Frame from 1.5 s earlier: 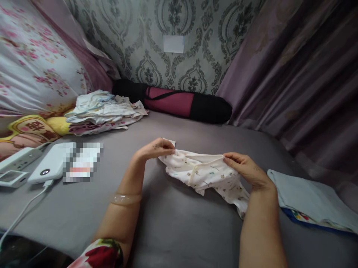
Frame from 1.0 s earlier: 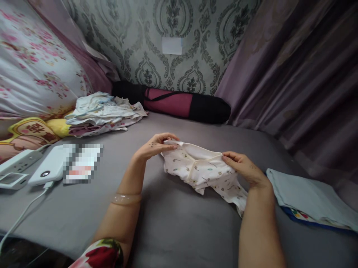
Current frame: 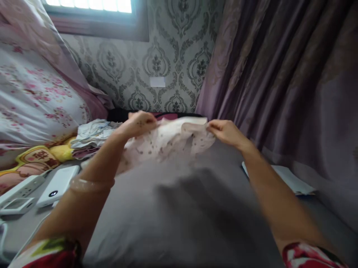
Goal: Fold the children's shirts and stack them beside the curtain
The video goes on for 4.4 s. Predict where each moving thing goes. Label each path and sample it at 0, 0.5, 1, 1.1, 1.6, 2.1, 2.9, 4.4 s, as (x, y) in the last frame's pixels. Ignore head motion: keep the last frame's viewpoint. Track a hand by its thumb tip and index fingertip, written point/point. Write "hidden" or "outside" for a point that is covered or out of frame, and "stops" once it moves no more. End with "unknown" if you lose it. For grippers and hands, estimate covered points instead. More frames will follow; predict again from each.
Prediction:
white patterned children's shirt: (171, 141) (181, 141) (184, 139) (185, 141) (183, 139) (183, 146) (185, 146) (177, 193)
right hand: (209, 122)/(207, 121) (209, 127)/(208, 129) (207, 119)/(207, 123) (206, 119)/(206, 122) (213, 120)/(209, 121) (208, 121)/(206, 124) (210, 123)/(207, 125) (198, 160)/(198, 162)

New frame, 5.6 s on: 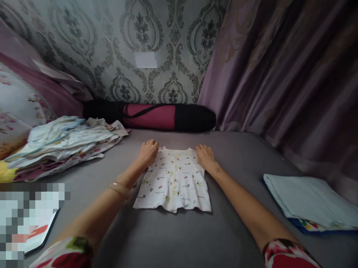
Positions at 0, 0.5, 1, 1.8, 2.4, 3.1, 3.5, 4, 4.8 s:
left hand: (159, 149)/(159, 149) (169, 159)/(166, 150) (170, 159)/(166, 152) (200, 161)/(202, 156) (203, 162)/(202, 156) (205, 165)/(203, 155) (206, 165)/(203, 155) (203, 166)/(203, 157) (205, 163)/(202, 155)
right hand: (196, 152)/(195, 151) (183, 157)/(185, 150) (221, 173)/(224, 171) (238, 171)/(227, 165) (241, 174)/(238, 172) (242, 165)/(241, 163) (242, 167)/(242, 167) (206, 165)/(205, 157) (228, 168)/(229, 162)

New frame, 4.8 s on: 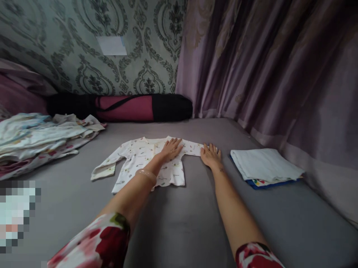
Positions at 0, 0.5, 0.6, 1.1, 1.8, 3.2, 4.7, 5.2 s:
white patterned children's shirt: (152, 160) (153, 163) (153, 163) (153, 162) (154, 163) (156, 161) (163, 159) (161, 161)
left hand: (182, 146)/(181, 140) (186, 189)/(182, 182) (185, 189)/(182, 184) (184, 181)/(182, 183) (193, 192)/(194, 187) (107, 168)/(102, 172) unknown
right hand: (203, 149)/(205, 144) (187, 153)/(183, 153) (187, 154)/(183, 154) (188, 152)/(183, 153) (182, 154)/(176, 148) (140, 161)/(145, 150) (128, 147)/(131, 139) (125, 149)/(130, 141)

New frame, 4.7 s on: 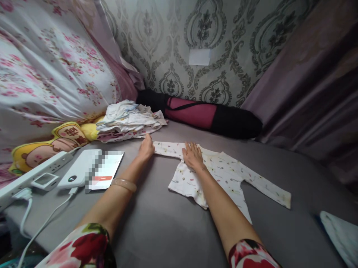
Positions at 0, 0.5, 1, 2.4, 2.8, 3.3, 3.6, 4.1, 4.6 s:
right hand: (184, 149)/(186, 143) (181, 150)/(184, 144) (174, 178)/(173, 177) (177, 167)/(182, 157) (177, 170)/(182, 159) (174, 231)/(177, 204) (208, 210)/(201, 203) (215, 195)/(211, 194) (214, 198)/(208, 196)

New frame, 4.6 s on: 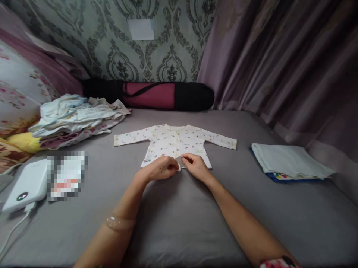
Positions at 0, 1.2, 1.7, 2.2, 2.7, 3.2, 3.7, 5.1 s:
left hand: (172, 170)/(176, 173) (183, 168)/(182, 156) (181, 166)/(182, 156) (183, 167)/(183, 157) (195, 138)/(197, 135) (202, 140)/(201, 131) (208, 142)/(204, 129) (170, 124)/(177, 128)
right hand: (182, 159)/(178, 160) (194, 153)/(192, 147) (233, 136)/(230, 135) (236, 140)/(236, 140) (233, 142)/(232, 140) (234, 128)/(236, 128) (224, 119)/(226, 122) (181, 131)/(179, 123)

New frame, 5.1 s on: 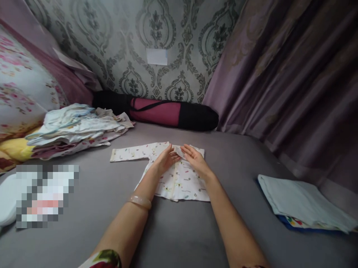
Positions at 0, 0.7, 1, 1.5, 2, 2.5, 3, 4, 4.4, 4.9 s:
left hand: (172, 144)/(179, 148) (176, 153)/(174, 144) (174, 154)/(178, 147) (171, 154)/(174, 148) (175, 152)/(175, 150) (175, 157)/(176, 151) (168, 156)/(173, 155) (161, 154)/(165, 149) (159, 154)/(164, 149) (152, 150)/(155, 147)
right hand: (183, 154)/(182, 145) (207, 152)/(204, 148) (196, 158)/(196, 152) (197, 158)/(198, 151) unknown

